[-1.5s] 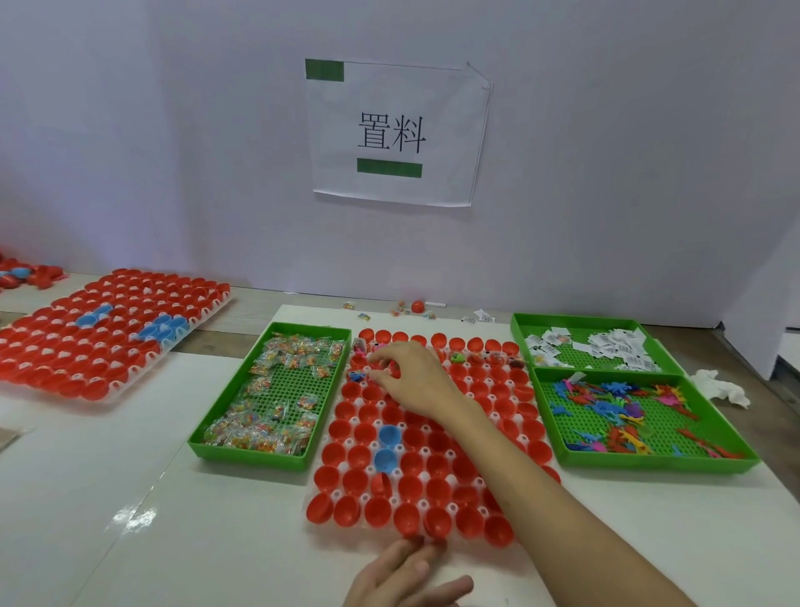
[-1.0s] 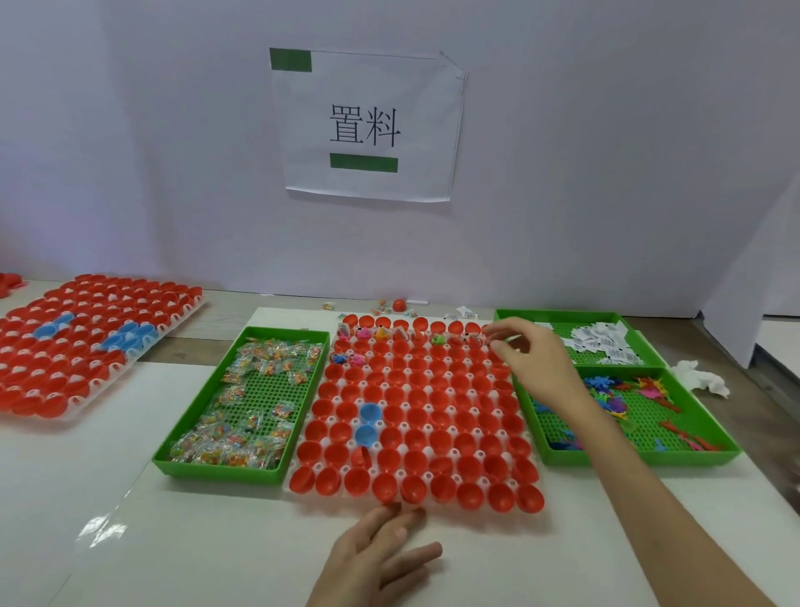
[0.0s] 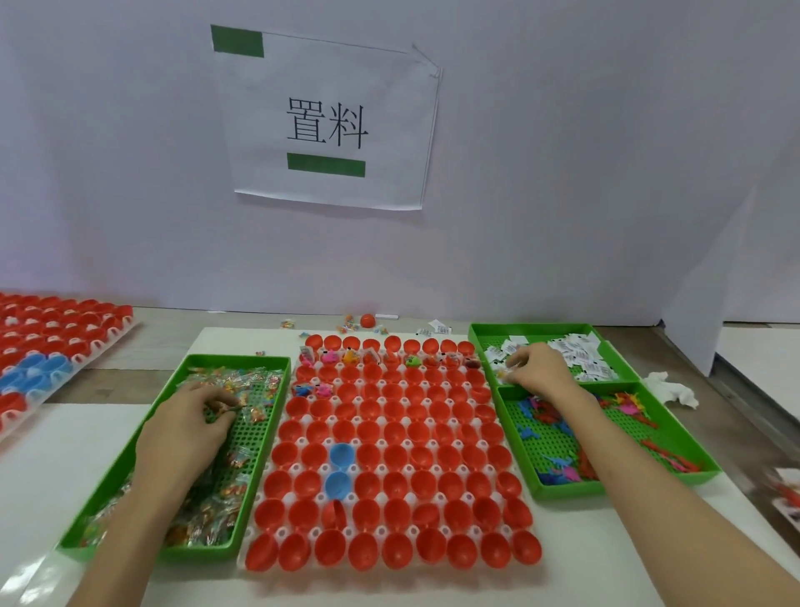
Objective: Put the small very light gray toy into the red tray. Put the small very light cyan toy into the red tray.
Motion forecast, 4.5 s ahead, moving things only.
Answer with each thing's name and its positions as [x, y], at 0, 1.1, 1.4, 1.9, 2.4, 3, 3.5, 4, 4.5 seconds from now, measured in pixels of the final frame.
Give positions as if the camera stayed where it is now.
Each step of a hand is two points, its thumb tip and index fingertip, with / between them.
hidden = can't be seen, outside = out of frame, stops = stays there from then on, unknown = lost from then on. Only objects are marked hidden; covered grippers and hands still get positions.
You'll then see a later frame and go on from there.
small red toy dinosaur: hidden hidden hidden hidden hidden hidden [481, 303] [480, 306] [492, 319]
small white paper slip: [504, 373] [520, 351] [513, 349] [547, 412] [549, 421] [552, 383] [489, 315] [485, 319] [498, 296]
clear candy packet: [229, 407] [225, 388] [215, 388] [228, 387] [225, 382] [343, 359] hidden hidden hidden
dark blue toy dinosaur: hidden hidden hidden hidden hidden [545, 397] [482, 431] [395, 478] [395, 478]
left hand: [234, 410]/[239, 403] [229, 391]/[233, 372] [203, 399]/[210, 382] [219, 398]/[224, 381] [220, 390]/[224, 375] [347, 373]/[351, 359] [473, 316]/[484, 292] [472, 310]/[478, 304] [484, 317]/[488, 306]
right hand: [502, 381]/[505, 369] [518, 353]/[512, 340] [510, 349]/[508, 347] [542, 409]/[546, 411] [546, 418]/[546, 417] [547, 381]/[549, 375] [485, 313]/[495, 300] [481, 310]/[486, 303] [498, 293]/[509, 283]

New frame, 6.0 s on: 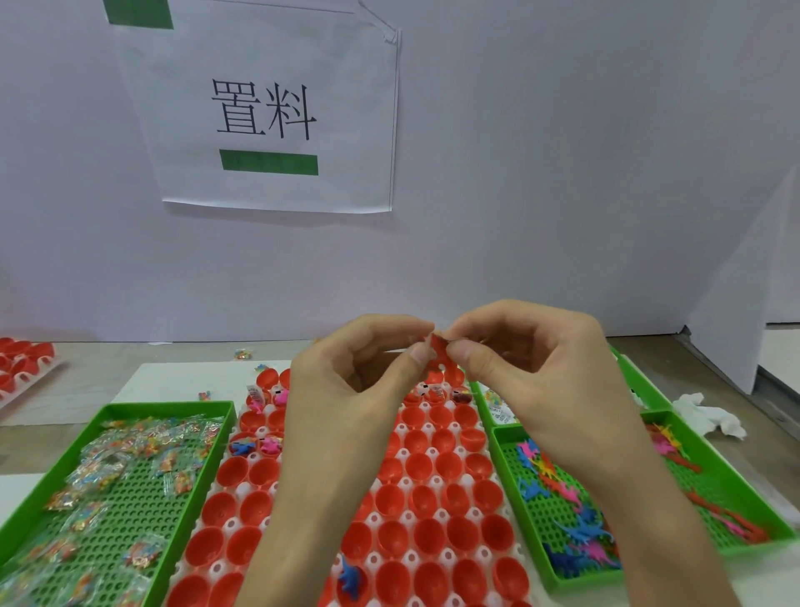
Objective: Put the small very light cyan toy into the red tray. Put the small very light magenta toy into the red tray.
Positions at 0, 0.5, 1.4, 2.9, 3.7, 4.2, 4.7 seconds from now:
small red toy dinosaur: [439, 347] [451, 351] [389, 373] [290, 440] [285, 440] [290, 445] [273, 455]
small white paper slip: hidden [441, 348] [401, 372] hidden hidden hidden [274, 449]
left hand: [433, 349]/[437, 328] [436, 357]/[440, 318] [387, 375]/[401, 324] [177, 321]/[176, 298] [198, 339]/[219, 331] [200, 336]/[216, 329] [193, 335]/[209, 325]
right hand: [446, 345]/[442, 340] [451, 320]/[454, 303] [396, 376]/[384, 344] [303, 441]/[285, 434] [300, 430]/[283, 433] [299, 439]/[285, 439] [327, 528]/[320, 521]

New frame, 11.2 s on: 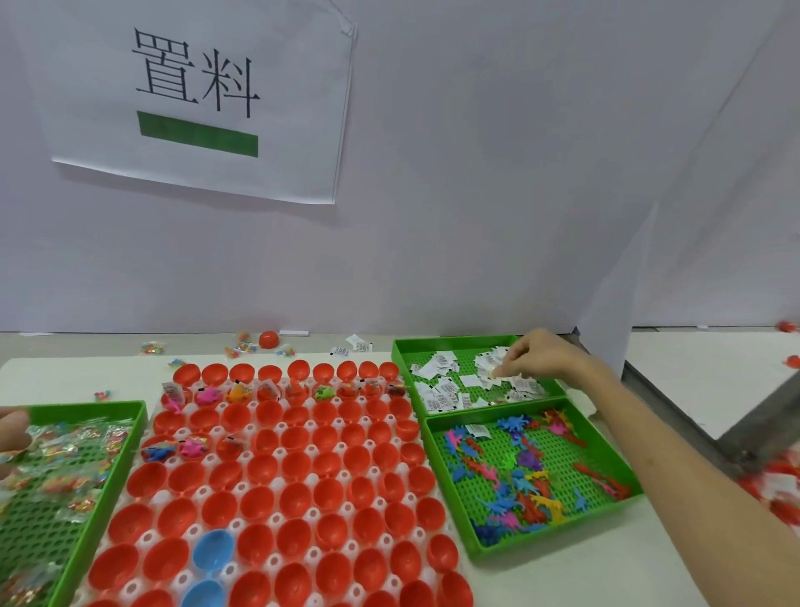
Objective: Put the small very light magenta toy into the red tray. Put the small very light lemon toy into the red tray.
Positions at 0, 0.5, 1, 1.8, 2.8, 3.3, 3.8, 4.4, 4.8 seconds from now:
clear candy packet: hidden hidden hidden [84, 471] outside [66, 396] [98, 381] [215, 358] [288, 374]
small white paper slip: hidden hidden hidden hidden hidden [445, 392] [464, 374] [469, 360] [470, 374]

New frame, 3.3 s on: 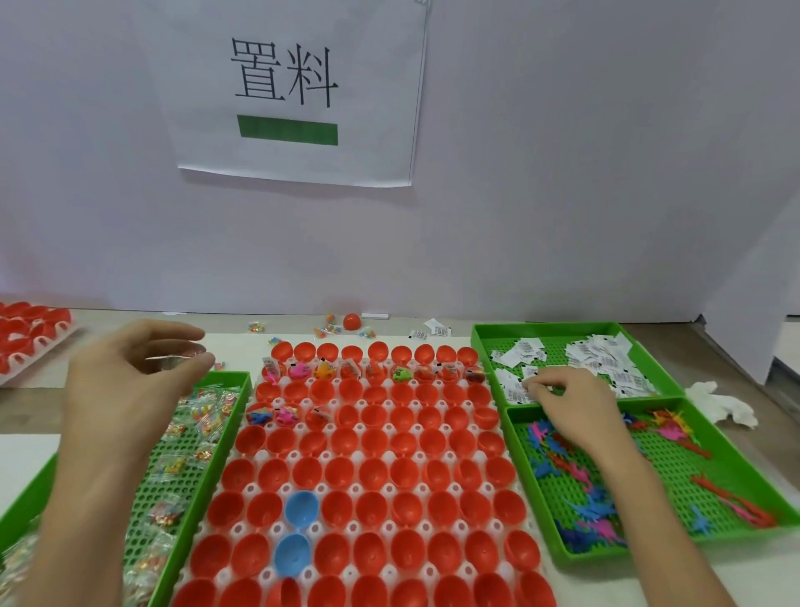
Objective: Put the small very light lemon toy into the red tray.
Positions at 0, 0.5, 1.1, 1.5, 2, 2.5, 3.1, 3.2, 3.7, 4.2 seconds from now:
clear candy packet: [188, 363] [210, 352] [299, 336] [363, 353] [428, 355] [454, 381] [439, 390] [440, 390] [431, 386] [439, 392]
small white paper slip: [529, 382] [551, 363] [557, 347] [558, 363] [487, 331] [465, 366] [446, 368] [447, 370] [439, 366] [443, 373]
left hand: [216, 354]/[207, 329] [225, 355]/[229, 330] [316, 340]/[310, 319] [371, 355]/[371, 334] [438, 365]/[439, 337] [478, 375]/[473, 345] [430, 373]/[446, 371] [432, 373]/[452, 371] [430, 367]/[453, 352] [433, 374]/[456, 364]
right hand: [527, 382]/[517, 383] [556, 367]/[546, 359] [555, 342]/[558, 342] [554, 355]/[559, 353] [501, 334]/[500, 313] [451, 374]/[454, 336] [550, 430]/[549, 433] [554, 444]/[549, 439] [577, 457]/[553, 438] [573, 432]/[538, 412]

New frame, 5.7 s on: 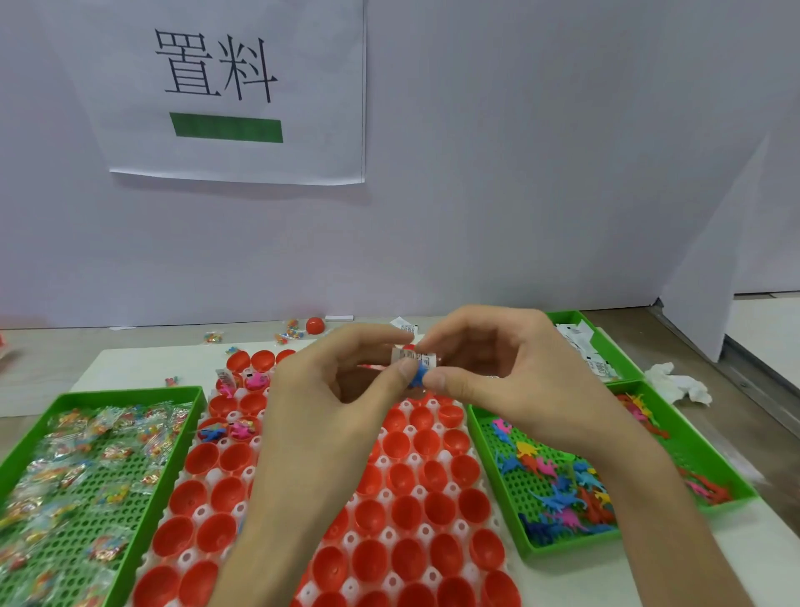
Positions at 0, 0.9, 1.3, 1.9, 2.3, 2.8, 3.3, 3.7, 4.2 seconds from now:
small white paper slip: [414, 359] [385, 354] [338, 377] [316, 415] [313, 416] stops
small blue toy dinosaur: [419, 374] [388, 366] [341, 377] [311, 423] stops
clear candy packet: hidden hidden hidden hidden [156, 430] [160, 428] [153, 432] [133, 412] [230, 343]
left hand: [413, 362]/[418, 341] [384, 353]/[379, 351] [337, 364]/[325, 364] [154, 422]/[158, 419] [146, 425]/[151, 419] [148, 421]/[158, 416] [155, 435]/[160, 416] [137, 415]/[134, 400] [239, 350]/[235, 342]
right hand: [420, 377]/[415, 353] [393, 356]/[373, 345] [346, 362]/[337, 352] [308, 407]/[303, 414] [294, 416]/[290, 420] [294, 417]/[293, 424] [383, 330]/[377, 339] [476, 388]/[482, 382] [470, 388]/[473, 384]

